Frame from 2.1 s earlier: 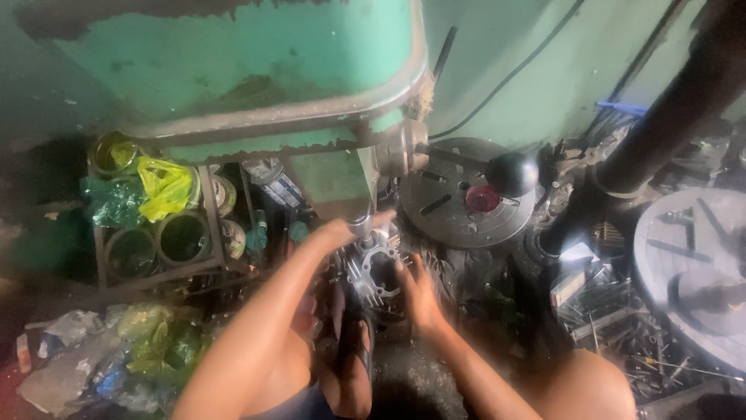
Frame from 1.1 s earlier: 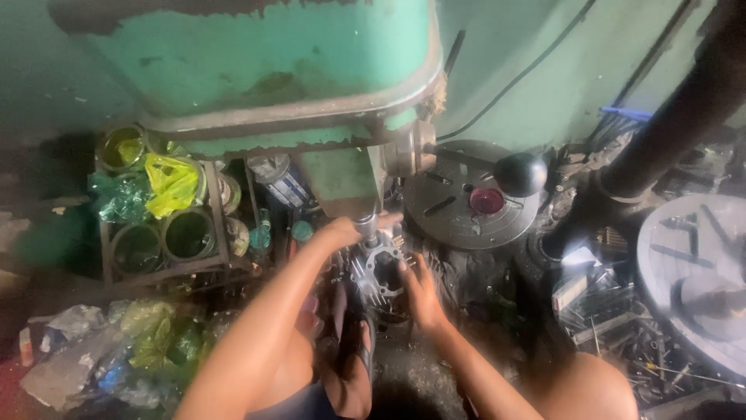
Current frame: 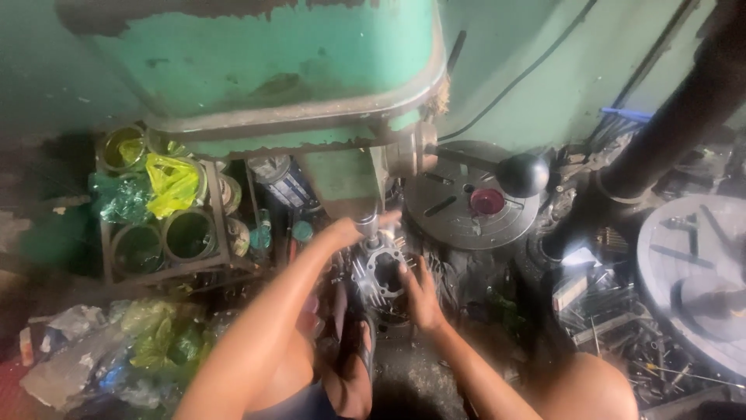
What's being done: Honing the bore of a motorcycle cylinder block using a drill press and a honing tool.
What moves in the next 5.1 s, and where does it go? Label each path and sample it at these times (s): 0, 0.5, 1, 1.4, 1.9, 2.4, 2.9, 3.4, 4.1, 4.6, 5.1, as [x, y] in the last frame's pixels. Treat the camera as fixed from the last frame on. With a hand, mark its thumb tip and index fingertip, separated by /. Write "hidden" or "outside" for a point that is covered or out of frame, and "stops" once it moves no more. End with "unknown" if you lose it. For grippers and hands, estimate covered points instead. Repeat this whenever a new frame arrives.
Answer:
left hand: [397, 223]/[387, 231] [401, 219]/[388, 227] [412, 220]/[395, 217] [409, 219]/[394, 226] [401, 222]/[394, 228] [392, 233]/[395, 221] [396, 231]/[394, 222] [410, 216]/[397, 220] [391, 236]/[384, 230] [383, 235]/[375, 232] [370, 237]/[362, 236]

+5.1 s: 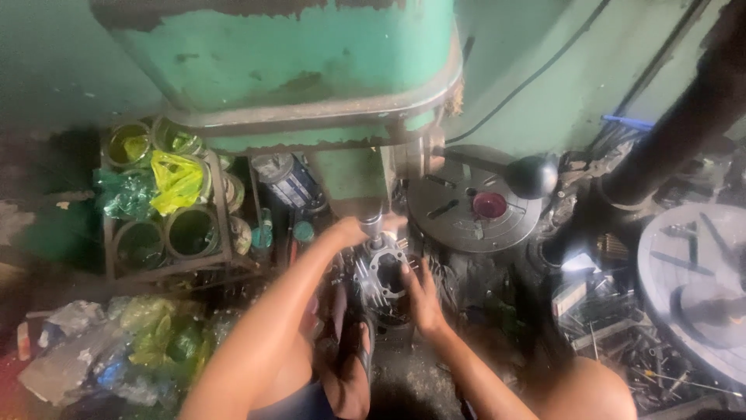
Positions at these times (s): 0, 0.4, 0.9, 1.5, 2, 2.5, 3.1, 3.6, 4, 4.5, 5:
finned metal motorcycle cylinder block: [387, 271] [383, 267] [379, 261] [373, 260] [374, 259] [383, 268] stops
left hand: [373, 237]/[365, 236] [346, 218]/[334, 212] [502, 234]/[496, 214] [505, 215]/[496, 204] [518, 224]/[502, 204] [337, 254]/[322, 259] [354, 251]/[354, 258] [362, 210]/[357, 211] [384, 217]/[389, 218] [389, 219]/[394, 218] [393, 227]/[398, 222]
right hand: [399, 262]/[424, 258] [398, 269]/[420, 262] [408, 270]/[424, 252] [456, 284]/[461, 260] [416, 274]/[420, 250] [408, 269]/[409, 263] [408, 265]/[428, 261] [410, 264]/[426, 260] [408, 261]/[429, 259] stops

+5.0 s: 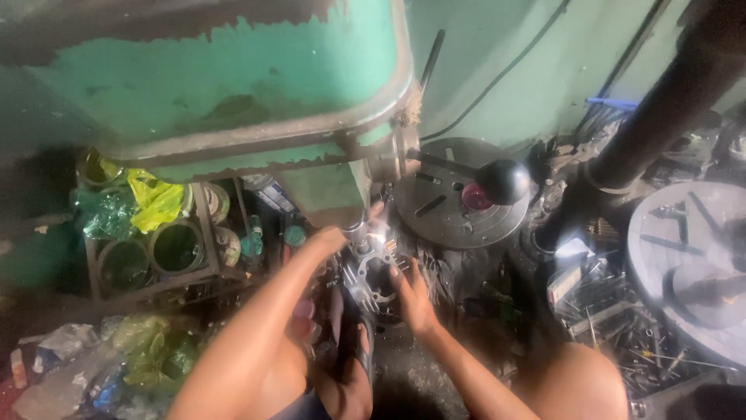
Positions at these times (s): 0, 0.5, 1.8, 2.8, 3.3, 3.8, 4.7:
left hand: [378, 233]/[384, 227] [379, 241]/[386, 231] [396, 216]/[388, 234] [374, 197]/[382, 216] [387, 202]/[382, 219] [390, 214]/[386, 223] [396, 215]/[388, 231]

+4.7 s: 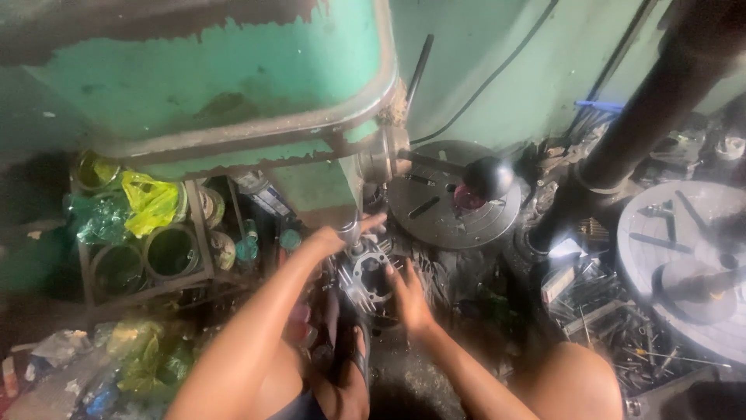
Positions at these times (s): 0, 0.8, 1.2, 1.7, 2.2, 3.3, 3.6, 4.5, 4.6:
left hand: [390, 215]/[383, 231] [365, 203]/[374, 224] [377, 214]/[378, 220] [394, 215]/[381, 226] [395, 220]/[384, 224] [344, 194]/[374, 218] [382, 211]/[367, 226] [356, 224]/[370, 220] [392, 218]/[382, 224]

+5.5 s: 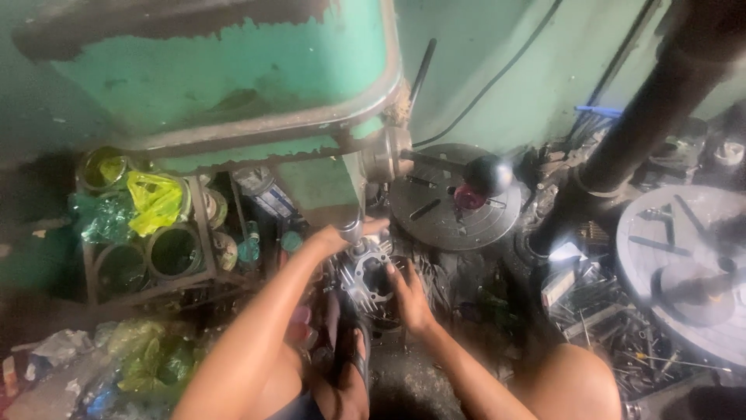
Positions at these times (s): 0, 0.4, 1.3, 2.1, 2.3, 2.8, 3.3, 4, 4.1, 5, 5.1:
left hand: [396, 220]/[382, 225] [385, 215]/[380, 224] [391, 218]/[382, 221] [396, 220]/[384, 222] [396, 221]/[387, 222] [370, 198]/[373, 214] [385, 224]/[380, 226] [396, 224]/[384, 221] [392, 220]/[381, 218] [390, 206]/[386, 222] [393, 207]/[388, 223]

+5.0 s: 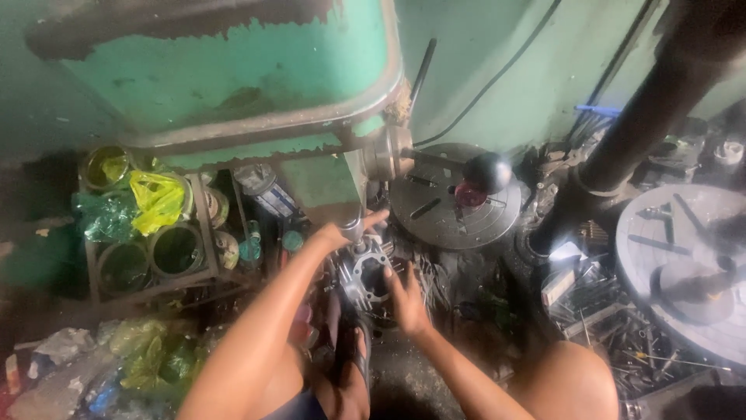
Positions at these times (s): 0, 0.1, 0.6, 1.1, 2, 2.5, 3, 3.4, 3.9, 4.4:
left hand: [390, 206]/[386, 223] [392, 207]/[388, 224] [377, 189]/[385, 212] [336, 217]/[367, 218] [382, 228]/[362, 239] [384, 230]/[375, 227] [385, 229]/[379, 227] [388, 229]/[377, 228] [379, 227]/[379, 234] [374, 232]/[382, 227]

